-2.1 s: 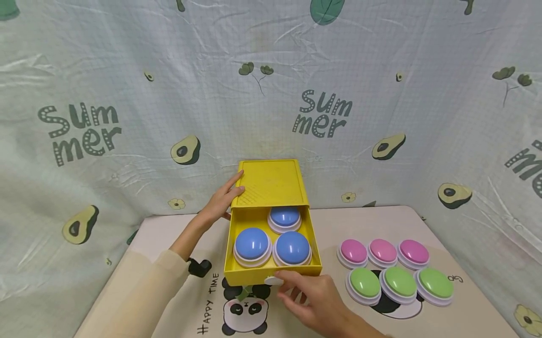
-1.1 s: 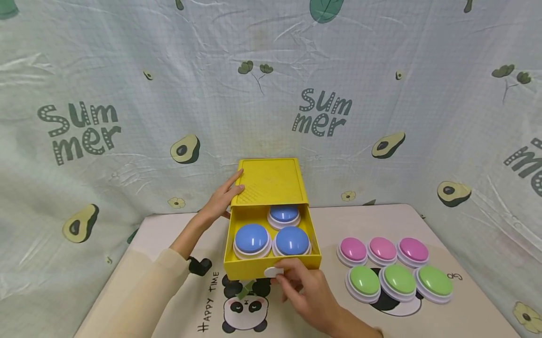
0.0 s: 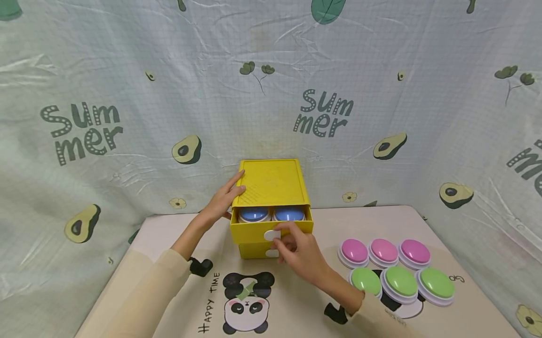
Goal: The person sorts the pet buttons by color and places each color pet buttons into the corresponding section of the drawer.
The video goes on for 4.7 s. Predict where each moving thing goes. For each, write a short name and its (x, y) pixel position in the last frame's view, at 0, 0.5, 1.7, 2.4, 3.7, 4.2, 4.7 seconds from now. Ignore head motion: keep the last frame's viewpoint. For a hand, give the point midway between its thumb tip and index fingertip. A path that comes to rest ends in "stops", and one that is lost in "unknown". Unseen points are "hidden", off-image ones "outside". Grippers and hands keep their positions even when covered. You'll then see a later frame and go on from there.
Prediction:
yellow drawer with white handle: (272, 229) (271, 221) (271, 216) stops
yellow drawer with white handle: hidden (270, 236) (270, 236) (271, 235) (272, 244) (272, 255) (273, 261)
right hand: (269, 238) (268, 227) (274, 238) (269, 241) (270, 258) (271, 279) (272, 293)

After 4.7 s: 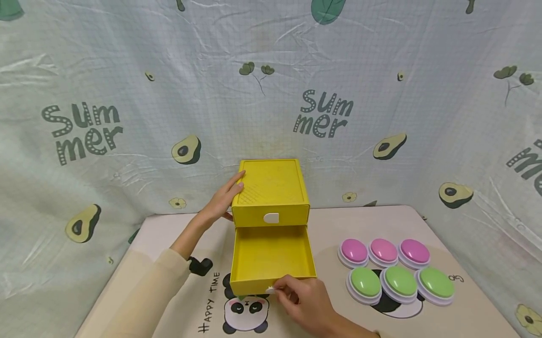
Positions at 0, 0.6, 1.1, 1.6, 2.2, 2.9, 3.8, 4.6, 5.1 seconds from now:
pink pet button: (354, 253) (354, 253) (354, 253) (354, 253) (354, 253) (354, 253) (353, 253) (350, 243) (341, 240)
right hand: (272, 293) (270, 300) (274, 300) (317, 260) (345, 238) (345, 245) (342, 253) (340, 242) (329, 239)

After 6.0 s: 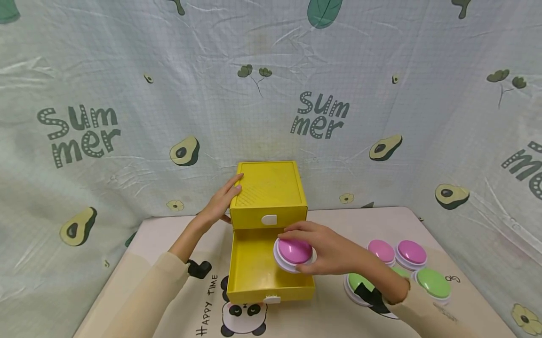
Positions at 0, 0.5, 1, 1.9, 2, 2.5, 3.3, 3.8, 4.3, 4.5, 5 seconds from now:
pink pet button: (294, 253) (277, 256) (264, 259) (254, 265) stops
right hand: (283, 255) (266, 258) (255, 259) (245, 265) (244, 266) (242, 267) (246, 266) (253, 259) (284, 246) (298, 238) (330, 233)

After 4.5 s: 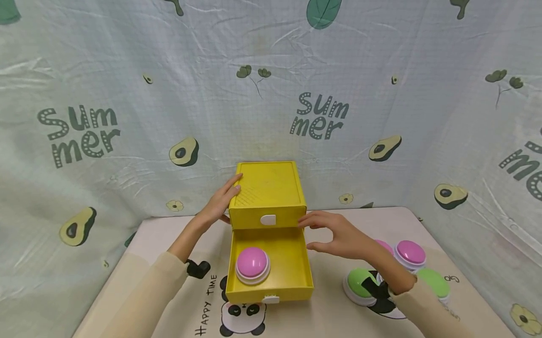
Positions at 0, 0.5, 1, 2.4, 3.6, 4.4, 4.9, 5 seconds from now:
light pink pet button: (384, 247) (384, 247) (384, 247) (377, 253) (373, 247) (355, 235) (335, 239) (330, 240)
right hand: (297, 238) (329, 232) (352, 235) (368, 252) (364, 244) (345, 234) (323, 238) (319, 239)

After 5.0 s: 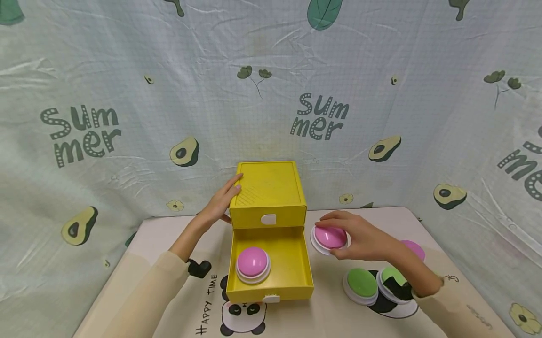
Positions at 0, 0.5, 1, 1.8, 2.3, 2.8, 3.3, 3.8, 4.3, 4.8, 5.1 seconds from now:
light pink pet button: (330, 238) (302, 243) (287, 245) (284, 249) (282, 247) (281, 245) stops
pink pet button: (414, 250) (414, 250) (414, 250) (414, 250) (414, 250) (414, 250) (414, 250) (414, 250) (414, 250) (402, 251) (403, 253)
right hand: (319, 239) (292, 244) (277, 248) (275, 252) (274, 250) (278, 249) (284, 245) (337, 226) (381, 241) (394, 252) (397, 254)

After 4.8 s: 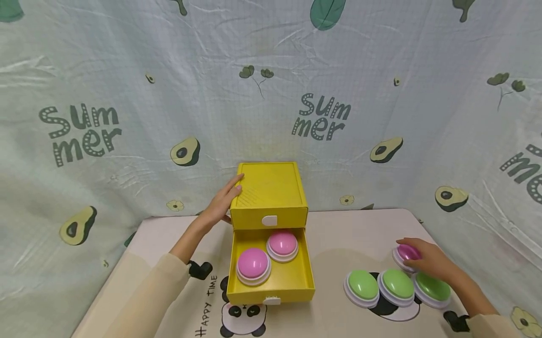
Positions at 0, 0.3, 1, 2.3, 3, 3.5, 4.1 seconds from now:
pink pet button: (408, 255) (409, 256) (400, 249) (313, 248) (289, 269) stops
right hand: (395, 253) (398, 255) (389, 248) (302, 251) (277, 270) (277, 270) (279, 274)

